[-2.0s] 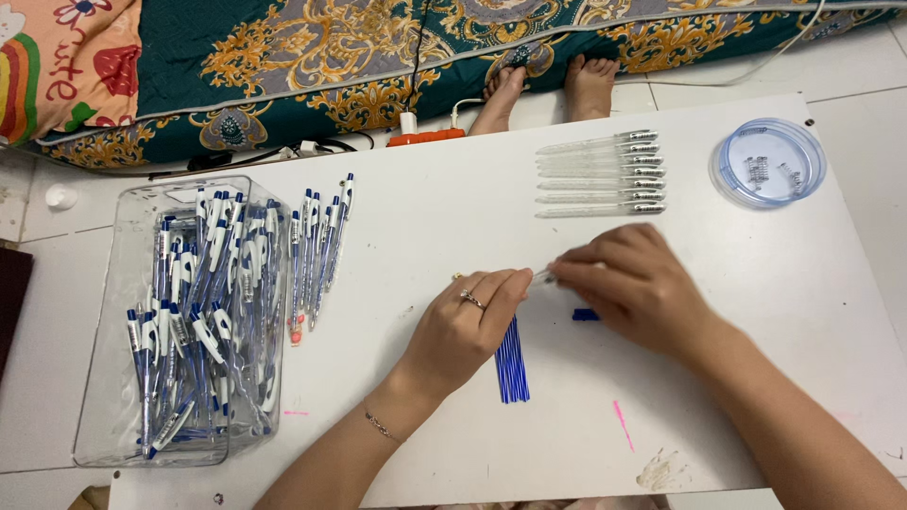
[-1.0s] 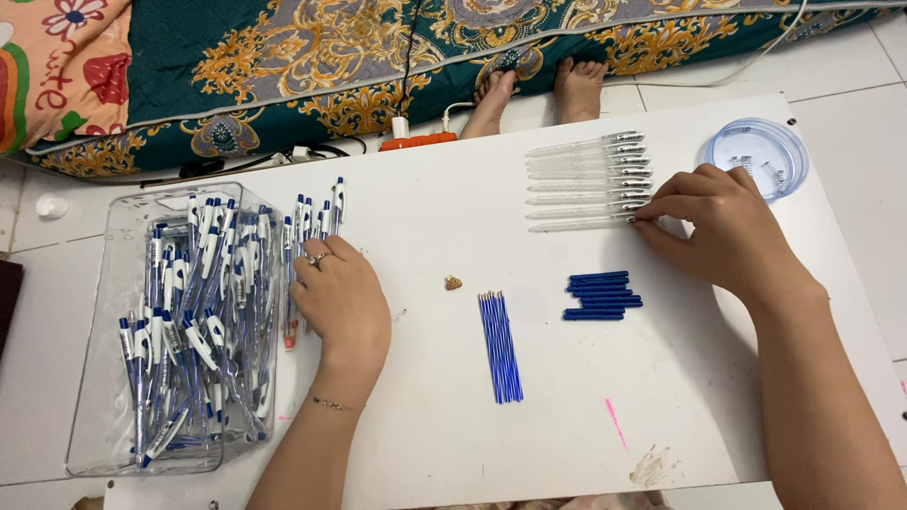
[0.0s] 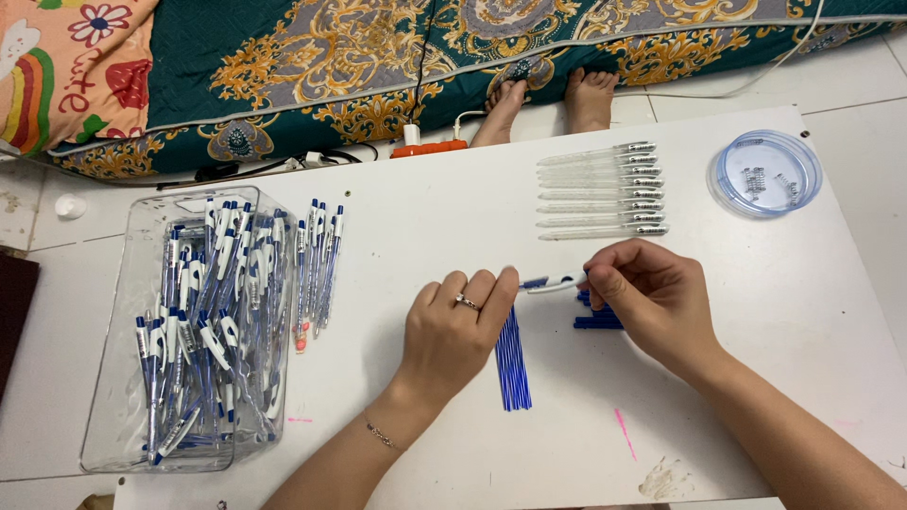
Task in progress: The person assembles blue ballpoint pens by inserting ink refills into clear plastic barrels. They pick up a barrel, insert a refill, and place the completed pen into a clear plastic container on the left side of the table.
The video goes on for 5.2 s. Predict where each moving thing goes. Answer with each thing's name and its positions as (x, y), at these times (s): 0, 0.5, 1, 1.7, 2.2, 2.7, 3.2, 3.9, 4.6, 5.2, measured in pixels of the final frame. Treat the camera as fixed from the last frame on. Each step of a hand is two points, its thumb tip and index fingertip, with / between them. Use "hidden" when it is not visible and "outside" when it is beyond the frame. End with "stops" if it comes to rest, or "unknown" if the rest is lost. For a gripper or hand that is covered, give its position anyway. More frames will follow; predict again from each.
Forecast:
clear pen barrel with white clip: (522, 288) (547, 313) (559, 330) (545, 322) (528, 344) (514, 334) (509, 316) (511, 318) (507, 308) (479, 270)
blue pen plunger: hidden hidden hidden (719, 215) (664, 245) (677, 203) (613, 281) (617, 282) stops
blue ink refill: hidden hidden hidden (631, 268) (595, 300) (612, 278) (591, 261) (595, 266) (654, 240) (546, 347)
bunch of blue pen plungers: (598, 313) (598, 313) (598, 313) (598, 313) (598, 313) (598, 313) (598, 313) (618, 303) (626, 299) (626, 299)
left hand: (511, 291)/(510, 280) (533, 320)/(553, 336) (551, 344)/(573, 362) (533, 334)/(572, 339) (503, 353)/(580, 307) (492, 344)/(562, 298) (519, 329)/(552, 286) (517, 335)/(553, 289) (514, 324)/(546, 281) (479, 274)/(496, 228)
right hand: (588, 266)/(584, 273) (611, 274)/(612, 284) (611, 278)/(614, 293) (764, 185)/(763, 186) (702, 218)/(696, 211) (722, 195)/(710, 193) (643, 281)/(615, 281) (612, 333)/(590, 279) (655, 240)/(640, 242) (556, 344)/(545, 341)

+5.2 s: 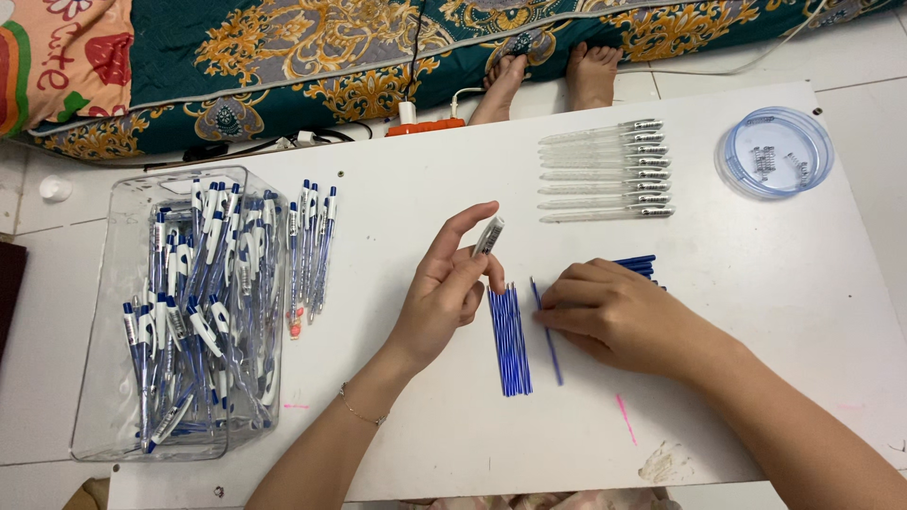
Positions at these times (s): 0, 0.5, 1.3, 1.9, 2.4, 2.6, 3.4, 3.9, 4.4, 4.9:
clear pen barrel with white clip: (478, 252) (485, 273) (475, 273) (529, 283) (599, 211) (600, 212) (601, 215) (611, 217) stops
blue ink refill: (547, 331) (525, 341) (529, 344) (529, 344) (529, 344) (529, 344) hidden hidden hidden hidden
left hand: (477, 256)/(495, 207) (499, 278)/(513, 261) (490, 255)/(517, 254) (530, 282)/(522, 270) (515, 273)/(522, 270) (513, 275)/(519, 270) (552, 321)/(564, 296) (598, 312)/(600, 275) (601, 315)/(599, 280) (604, 320)/(601, 275)
right hand: (556, 328)/(545, 325) (532, 325)/(524, 327) (718, 173)/(699, 147) (550, 284)/(538, 271) (664, 199)/(657, 187) (653, 201)/(645, 192) (666, 200)/(658, 192) (670, 308)/(644, 264) (669, 312)/(651, 272) (674, 313)/(649, 275)

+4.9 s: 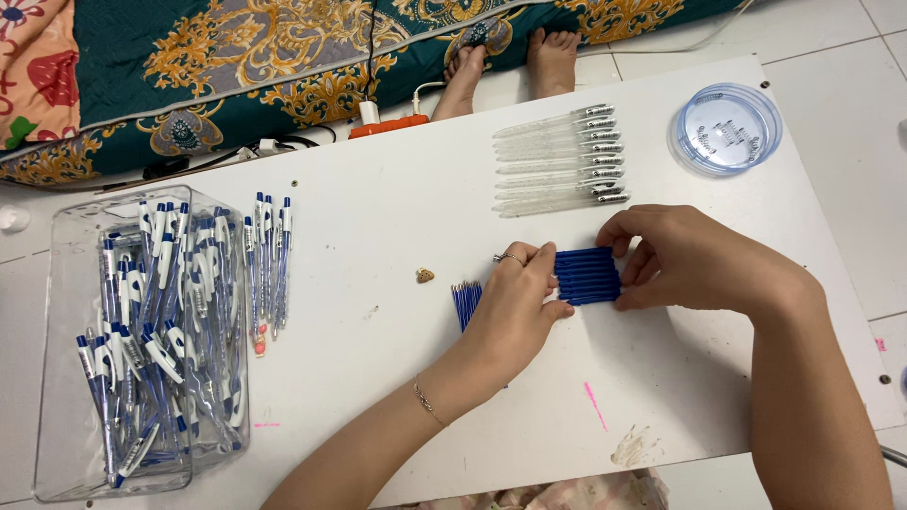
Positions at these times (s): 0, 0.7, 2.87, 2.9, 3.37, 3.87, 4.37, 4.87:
clear pen barrel with white clip: hidden hidden hidden hidden (115, 402) (44, 391) (251, 270) (351, 235)
clear pen barrel with white clip: hidden hidden hidden hidden (130, 386) (63, 373) (268, 253) (312, 269)
left hand: (567, 310)/(561, 265) (570, 309)/(556, 283) (68, 367)/(18, 362) (72, 376)/(2, 379) (115, 435)/(91, 418) (58, 415)/(41, 409) (260, 289)/(241, 264) (336, 255)/(342, 240)
right hand: (630, 299)/(605, 262) (615, 299)/(586, 258) unknown

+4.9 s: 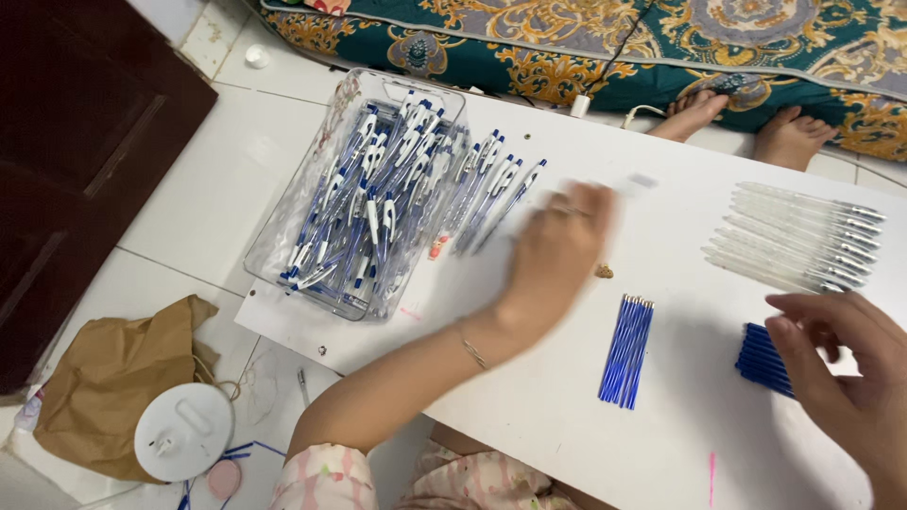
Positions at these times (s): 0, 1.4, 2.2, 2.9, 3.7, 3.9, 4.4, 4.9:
bunch of blue pen plungers: (768, 358) (768, 358) (768, 358) (791, 359) (816, 360) (870, 342) stops
clear pen barrel with white clip: (602, 201) (671, 304) (668, 311) (669, 312) (665, 314) (664, 316) (634, 277) (632, 283)
blue pen plunger: hidden (836, 311) (808, 332) (804, 331) (810, 338) (814, 337) (827, 334) (827, 334)
left hand: (577, 211)/(592, 201) (673, 303)/(715, 297) (674, 315)/(715, 310) (675, 316)/(715, 310) (674, 320)/(709, 305) (688, 320)/(727, 328) (705, 314)/(709, 323) (702, 318)/(704, 328)
right hand: (775, 319)/(771, 304) (870, 339)/(858, 326) (809, 357)/(797, 334) (781, 397)/(771, 326) (779, 400)/(772, 329) (754, 371)/(729, 315) (706, 348)/(698, 320) (707, 343)/(694, 335)

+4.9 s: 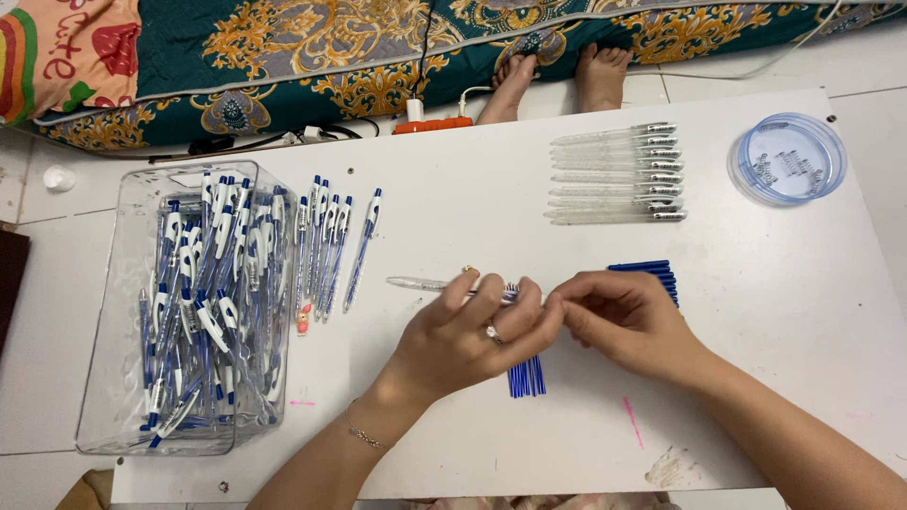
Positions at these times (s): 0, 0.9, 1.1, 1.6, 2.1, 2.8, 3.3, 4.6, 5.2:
clear pen barrel with white clip: (465, 289) (420, 258) (423, 259) (434, 269) (466, 294) (533, 292) (626, 170) hidden hidden
clear pen barrel with white clip: (363, 249) (363, 249) (363, 249) (363, 249) (363, 249) (363, 249) (369, 228) (518, 282) (535, 326)
blue ink refill: (547, 299) (540, 296) (537, 315) (542, 347) (542, 347) (542, 347) (542, 347) (542, 347) hidden
left hand: (536, 296)/(542, 305) (483, 248)/(503, 251) (497, 255)/(508, 259) (503, 274)/(520, 277) (536, 307)/(542, 318) (536, 295)/(540, 284) (394, 232)/(394, 215) (505, 286)/(523, 261) (527, 329)/(573, 303)
right hand: (561, 309)/(549, 305) (557, 323)/(546, 312) (551, 334)/(544, 330) (549, 339)/(539, 337) (592, 263)/(561, 267) (589, 292)/(572, 273) (699, 171)/(695, 160) (586, 271)/(575, 253) (603, 291)/(605, 301)

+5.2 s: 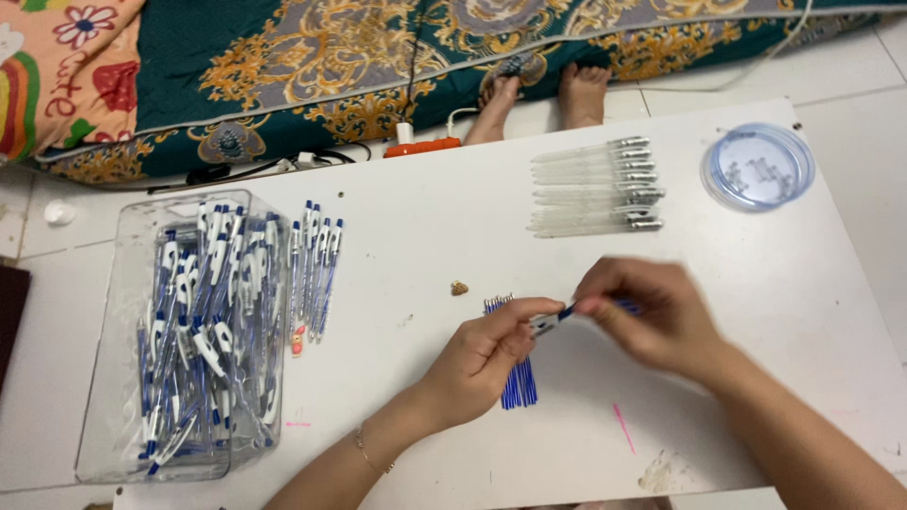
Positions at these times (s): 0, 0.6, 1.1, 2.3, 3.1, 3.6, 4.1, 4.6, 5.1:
clear pen barrel with white clip: (522, 334) (512, 307) (516, 309) (451, 293) (455, 294) (455, 293) (449, 294) (479, 301) (493, 309)
blue pen plunger: (565, 313) (622, 260) stops
blue ink refill: hidden hidden hidden (561, 310) (536, 338) (533, 353) stops
left hand: (516, 338)/(558, 311) (483, 318)/(531, 290) (480, 327)/(536, 293) (460, 281)/(508, 276) (488, 291)/(516, 273) (510, 301)/(518, 308) (510, 305)/(516, 311) (519, 298)/(522, 304) (515, 300)/(523, 307)
right hand: (586, 298)/(589, 308) (645, 260)/(630, 262) (645, 270)/(629, 277) (559, 360)/(576, 362) (543, 337)/(540, 337) (556, 310)/(532, 314) (576, 286)/(548, 285) (703, 174)/(691, 144) (729, 133)/(741, 103)

